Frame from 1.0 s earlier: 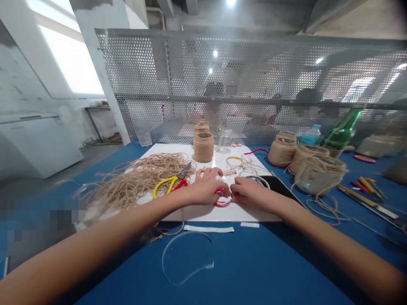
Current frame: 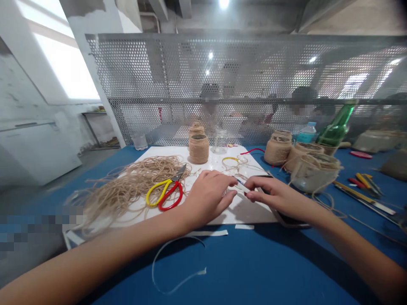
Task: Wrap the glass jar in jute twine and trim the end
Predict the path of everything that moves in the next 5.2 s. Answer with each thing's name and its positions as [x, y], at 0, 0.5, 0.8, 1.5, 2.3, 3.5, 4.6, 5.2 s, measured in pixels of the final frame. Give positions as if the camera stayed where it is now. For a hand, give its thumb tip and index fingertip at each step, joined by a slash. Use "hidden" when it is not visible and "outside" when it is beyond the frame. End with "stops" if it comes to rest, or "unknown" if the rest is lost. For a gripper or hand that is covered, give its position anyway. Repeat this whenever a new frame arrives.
roll of double-sided tape: [247, 183] [247, 181] [251, 180] [252, 181] [255, 179] [257, 171] [253, 173] [243, 187]
white tape strip: hidden hidden hidden hidden hidden hidden [249, 190] [216, 191]
left hand: [236, 193]/[237, 186] [238, 181]/[235, 181] [240, 179]/[238, 175] [237, 184]/[236, 185] [231, 190]/[227, 190] [231, 193]/[228, 178] [241, 210]/[239, 210] [213, 186]/[211, 192]
right hand: [247, 193]/[248, 197] [242, 200]/[232, 186] [245, 196]/[236, 181] [245, 196]/[236, 181] [250, 190]/[247, 165] [252, 181]/[246, 163] [254, 179]/[244, 164] [254, 195]/[236, 186]

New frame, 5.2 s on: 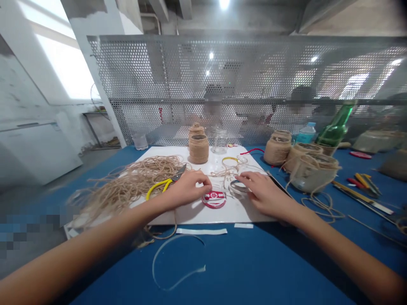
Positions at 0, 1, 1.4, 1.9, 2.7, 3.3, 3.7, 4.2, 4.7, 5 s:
roll of double-sided tape: [242, 186] [242, 189] [241, 186] [240, 182] [237, 176] stops
white tape strip: [215, 190] [213, 189] [211, 187] [209, 187] [212, 189] [213, 195] [214, 196] [214, 199] stops
left hand: [212, 186]/[211, 192] [206, 187]/[205, 194] [197, 184]/[198, 191] [200, 186]/[200, 193] [204, 189]/[204, 196] [203, 194]/[197, 199] [204, 195]/[197, 201] [204, 195]/[197, 202] [201, 197]/[194, 201] [200, 196]/[194, 201]
right hand: [253, 194]/[235, 185] [240, 176]/[229, 172] [230, 193]/[230, 194] [225, 174]/[224, 167] [225, 188]/[224, 193] [225, 193]/[227, 198] [226, 193]/[228, 198] [227, 194]/[229, 199] [226, 194]/[228, 199] [227, 194]/[232, 198]

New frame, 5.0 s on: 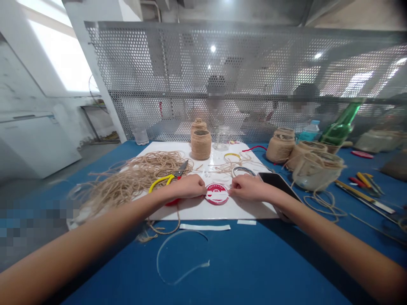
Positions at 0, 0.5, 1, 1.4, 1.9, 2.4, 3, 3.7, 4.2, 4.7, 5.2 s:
roll of double-sided tape: [243, 173] [243, 173] [243, 173] [243, 175] [244, 176] [244, 174] [244, 168] [245, 173] [248, 174] [263, 163] [254, 177]
white tape strip: hidden hidden hidden hidden hidden hidden hidden hidden [236, 162] [247, 183] [221, 186]
left hand: [204, 192]/[198, 197] [206, 189]/[204, 191] [206, 189]/[203, 191] [207, 189]/[207, 189] [205, 189]/[201, 191] [224, 179]/[221, 179] [237, 166]/[233, 167] [235, 163]/[232, 166] [229, 155]/[227, 160] [233, 182]/[232, 186] [213, 185]/[211, 187]
right hand: [231, 190]/[236, 194] [230, 188]/[234, 193] [230, 190]/[234, 193] [241, 187]/[245, 186] [255, 185]/[252, 184] [250, 180]/[248, 183] [245, 175]/[245, 177] [245, 175]/[240, 178] [251, 176]/[240, 164] [264, 167]/[252, 160] [244, 182]/[237, 184]

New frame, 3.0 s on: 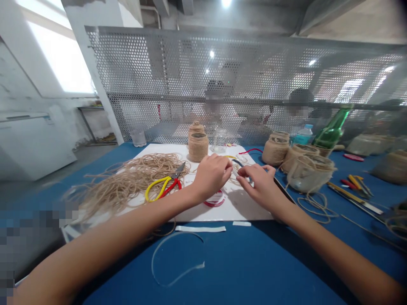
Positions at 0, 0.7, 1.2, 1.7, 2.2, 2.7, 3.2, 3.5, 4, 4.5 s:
roll of double-sided tape: [238, 170] [240, 175] [243, 176] [258, 165] [249, 179] stops
white tape strip: hidden hidden [231, 164] [239, 185] [215, 188] [214, 184] [214, 187] [212, 191] stops
left hand: [231, 168]/[228, 170] [229, 165]/[226, 169] [223, 158]/[221, 162] [227, 184]/[225, 188] [208, 187]/[206, 189] [205, 184]/[201, 186] [202, 185]/[198, 190] [198, 189]/[193, 195] stops
right hand: [239, 177]/[240, 179] [239, 177]/[235, 180] [245, 178]/[235, 166] [258, 169]/[247, 162] [238, 184]/[232, 186] [234, 186]/[231, 190] [231, 186]/[232, 192] [228, 188]/[230, 193] stops

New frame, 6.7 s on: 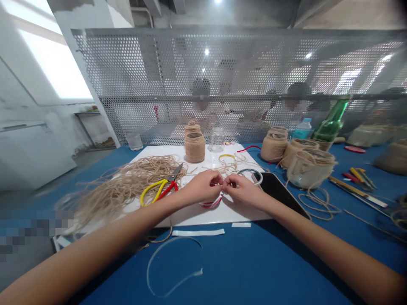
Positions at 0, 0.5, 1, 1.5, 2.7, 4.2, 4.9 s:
left hand: [220, 187]/[221, 187] [220, 187]/[223, 185] [220, 190]/[221, 193] [218, 191]/[220, 195] [218, 191]/[222, 191] [189, 193]/[188, 195] [189, 190]/[187, 193]

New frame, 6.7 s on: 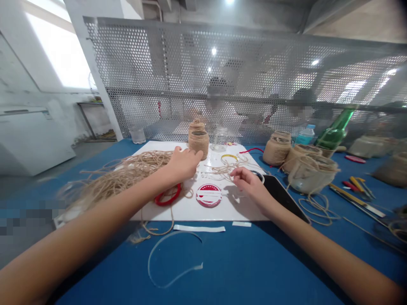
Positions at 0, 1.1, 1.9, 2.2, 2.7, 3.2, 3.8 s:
left hand: [197, 165]/[197, 163] [200, 187]/[198, 188] [200, 185]/[200, 189] [207, 184]/[201, 187] [207, 178]/[204, 181] stops
right hand: [235, 180]/[233, 176] [223, 206]/[220, 195] [225, 206]/[224, 192] [222, 206]/[223, 192] [225, 191]/[226, 195] [224, 196]/[224, 197] [221, 194]/[220, 197]

